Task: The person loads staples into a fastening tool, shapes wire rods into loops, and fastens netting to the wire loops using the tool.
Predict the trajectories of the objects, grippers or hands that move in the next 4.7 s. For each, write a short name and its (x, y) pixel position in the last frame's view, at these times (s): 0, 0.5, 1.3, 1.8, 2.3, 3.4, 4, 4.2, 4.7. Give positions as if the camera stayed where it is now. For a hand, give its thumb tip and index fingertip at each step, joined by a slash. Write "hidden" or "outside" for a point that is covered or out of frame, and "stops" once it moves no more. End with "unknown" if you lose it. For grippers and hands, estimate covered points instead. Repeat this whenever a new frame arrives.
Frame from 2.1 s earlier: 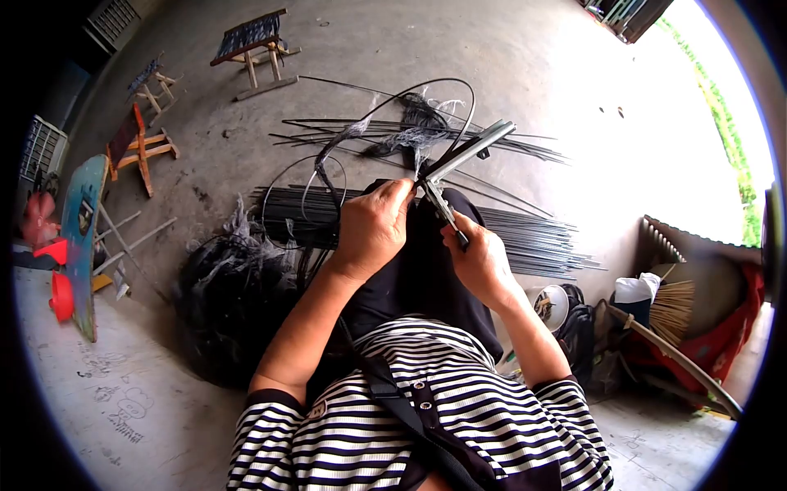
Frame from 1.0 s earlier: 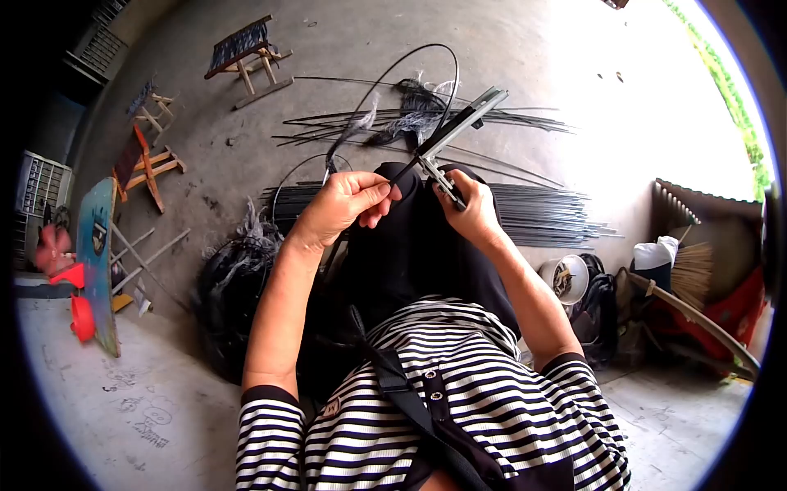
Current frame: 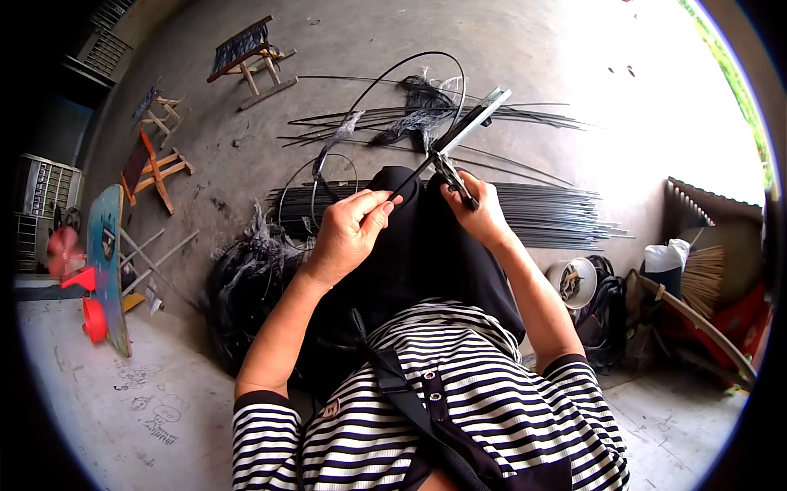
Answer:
metal fastening pliers: (443, 157) (446, 150) (436, 159) (430, 146) (420, 145) (417, 290) (411, 283) stops
black wire rod with netting: (389, 129) (389, 143) (395, 116) (368, 104) (357, 110) (322, 120) (326, 204) (325, 211) (257, 215)
left hand: (389, 204)/(396, 197) (389, 189)/(394, 184) (403, 163)/(404, 154) (399, 157)/(400, 150) (391, 161)/(389, 155) (258, 160)/(274, 157) (365, 243)/(349, 235) (356, 229)/(364, 232) (219, 230)/(222, 226)
right hand: (444, 189)/(450, 188) (462, 190)/(466, 187) (448, 211)/(455, 190) (441, 189)/(449, 182) (422, 183)/(439, 187) (449, 324)/(446, 301) (439, 287)/(440, 272) stops

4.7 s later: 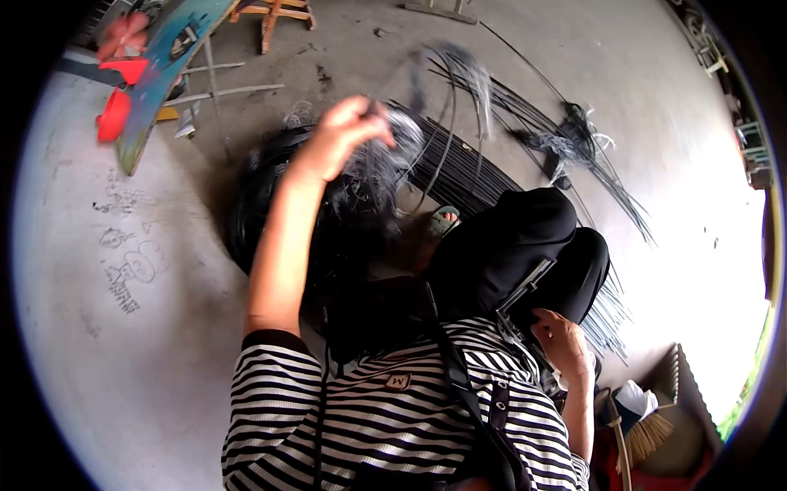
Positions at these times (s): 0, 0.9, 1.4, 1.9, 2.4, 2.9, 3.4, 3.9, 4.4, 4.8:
black wire rod with netting: (412, 129) (292, 187) (270, 212) hidden hidden hidden hidden hidden hidden hidden
black wire rod with netting: (568, 104) (568, 104) (568, 104) (568, 104) (568, 104) (553, 150) (493, 223) (496, 230) (533, 242) (531, 241)
left hand: (382, 121)/(385, 118) (300, 231)/(297, 202) (290, 288)/(279, 267) (382, 195)/(383, 170) (584, 210)/(581, 207) (568, 183)/(566, 167) (505, 165)/(520, 170) (451, 185)/(461, 180) (333, 23)/outside (638, 240)/(651, 232)
right hand: (536, 329)/(537, 313) (532, 322)/(530, 308) (528, 317)/(524, 303) (585, 288)/(580, 289) (580, 188)/(579, 180) (616, 156)/(614, 149) (592, 303)/(577, 289) (643, 341)/(645, 334) (710, 353)/(727, 356) (658, 285)/(671, 259)

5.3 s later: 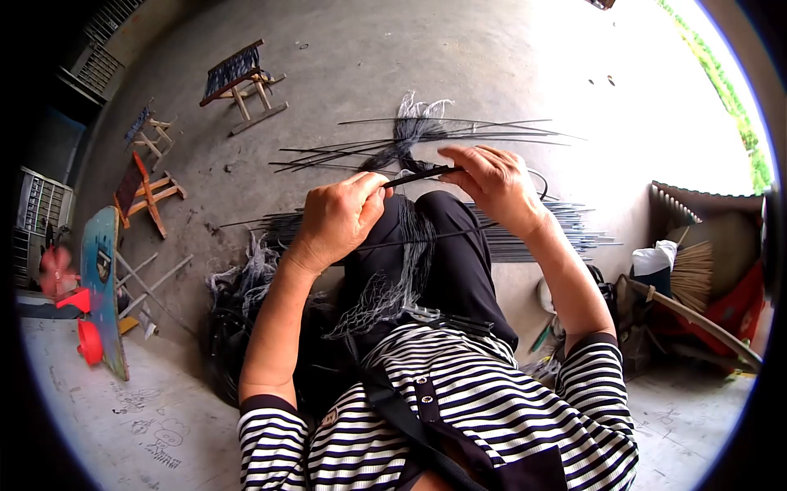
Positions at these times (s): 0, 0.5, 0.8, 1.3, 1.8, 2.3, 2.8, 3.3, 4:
metal fastening pliers: (421, 313) (421, 313) (421, 313) (421, 313) (412, 307) (403, 289) (428, 203) (445, 221) (419, 190)
black wire rod with netting: (416, 239) (402, 203) (396, 220) (280, 144) (322, 177) (339, 194) (382, 178) (384, 191) (385, 170)
left hand: (380, 190)/(383, 187) (363, 141)/(391, 146) (370, 164)/(375, 186) (218, 163)/(234, 158) (294, 188)/(306, 190) (312, 199)/(323, 204) (375, 226)/(394, 223) (400, 231)/(411, 233) (393, 205)/(392, 197)
right hand: (448, 176)/(446, 156) (429, 146)/(421, 126) (412, 169)/(395, 146) (446, 332)/(449, 317) (446, 339)/(437, 325) (452, 327)/(441, 300) (409, 259)/(393, 230) (430, 266)/(417, 245) (438, 243)/(436, 228)

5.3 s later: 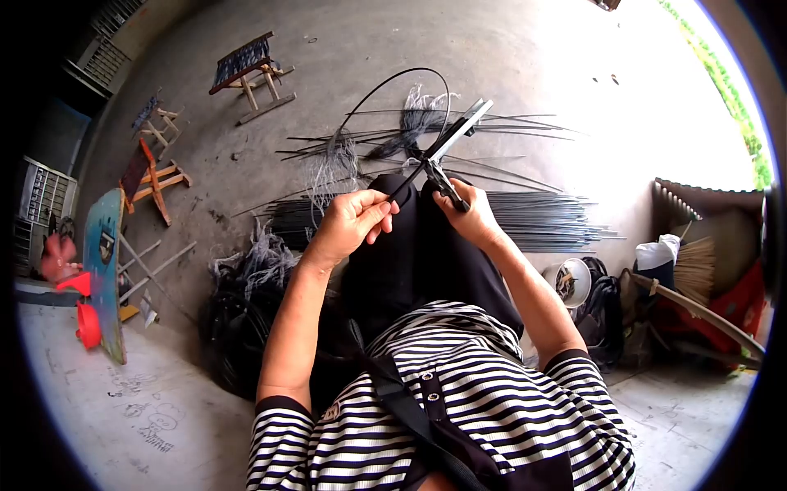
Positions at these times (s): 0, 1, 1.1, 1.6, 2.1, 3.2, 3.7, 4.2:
metal fastening pliers: (437, 160) (442, 152) (452, 150) (462, 185) (441, 165) (424, 157) (424, 163) (428, 175)
black wire rod with netting: (387, 141) (407, 153) (386, 142) (389, 132) (400, 137) (393, 128) (399, 129) (356, 126)
left hand: (389, 203)/(396, 210) (397, 177)/(391, 176) (368, 156)/(367, 161) (411, 172)/(415, 188) (398, 162)/(392, 158) (407, 165)/(402, 163) (408, 168)/(400, 173) (338, 121)/(335, 128)
right hand: (435, 194)/(448, 200) (448, 187)/(457, 192) (455, 191)/(455, 197) (438, 214)/(422, 197) (452, 214)/(452, 200) (439, 196)/(443, 190) (429, 195)/(444, 197) (450, 215)/(462, 214)

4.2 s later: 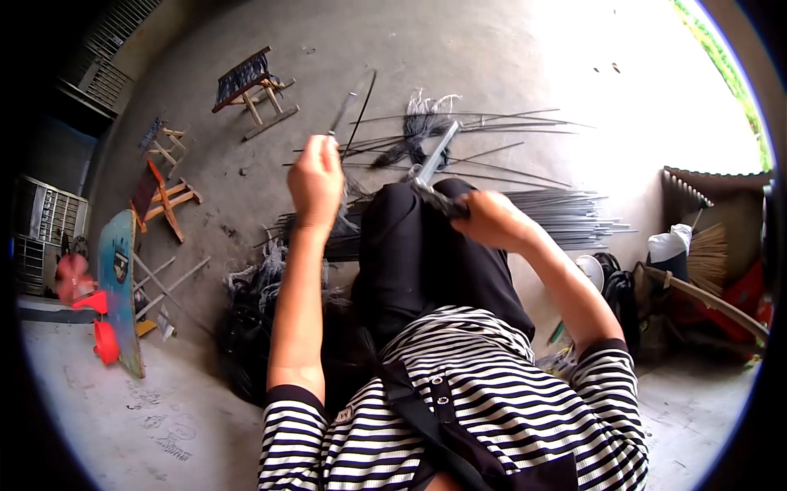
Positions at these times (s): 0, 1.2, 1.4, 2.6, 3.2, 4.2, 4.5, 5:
metal fastening pliers: (428, 184) (424, 286) (424, 286) (424, 286) (424, 286) (424, 286) (426, 287) (519, 236)
black wire rod with netting: hidden (392, 217) (386, 239) (409, 216) (401, 196) (387, 171) (368, 184) (356, 190)
left hand: (332, 138)/(330, 145) (287, 189)/(298, 183) (281, 220)/(291, 215) (411, 166)/(405, 157) (353, 171)/(384, 152) (328, 141)/(326, 142) (324, 152)/(331, 166) (310, 169)/(320, 174)
right hand: (452, 223)/(464, 221) (451, 221)/(451, 210) (509, 230)/(510, 252) (455, 159)/(442, 140) (442, 146)/(425, 134) (436, 277)/(431, 256) (472, 311)/(471, 303) (497, 316)/(488, 294)

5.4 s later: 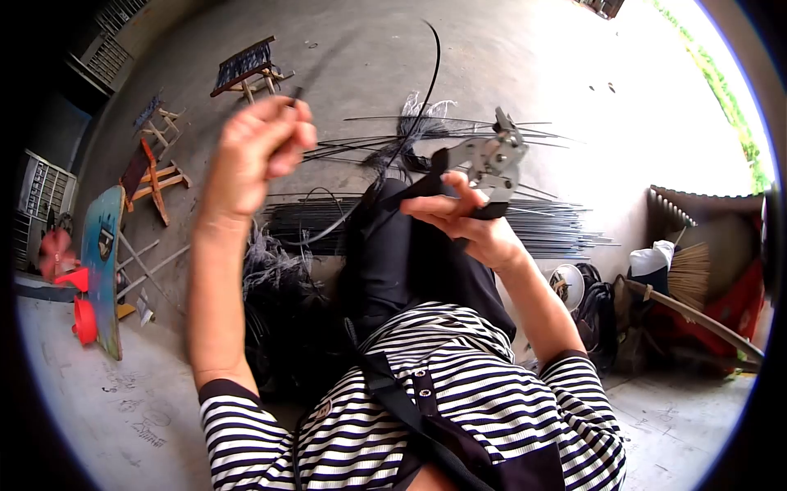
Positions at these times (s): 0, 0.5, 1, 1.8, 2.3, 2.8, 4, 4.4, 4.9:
metal fastening pliers: (489, 162) (483, 201) (482, 140) (496, 146) (443, 154) (441, 153) (426, 141) (444, 159) (450, 172)
black wire rod with netting: (357, 135) (405, 156) (391, 166) (416, 152) (406, 128) (410, 134) (398, 123) (418, 119) (421, 133)
left hand: (293, 109)/(308, 116) (419, 186)/(425, 196) (397, 186)/(398, 182) (398, 189)/(404, 190) (393, 145)/(394, 141) (413, 159)/(415, 149) (402, 149)/(402, 143) (408, 185)/(416, 200) (417, 198)/(422, 208)
right hand: (455, 236)/(433, 184) (449, 230)/(438, 214) (453, 163)/(451, 156) (450, 158)/(466, 139) (460, 202)/(456, 177) (450, 203)/(450, 182) (432, 179)/(442, 178) (446, 191)/(454, 185) (448, 206)/(456, 200)

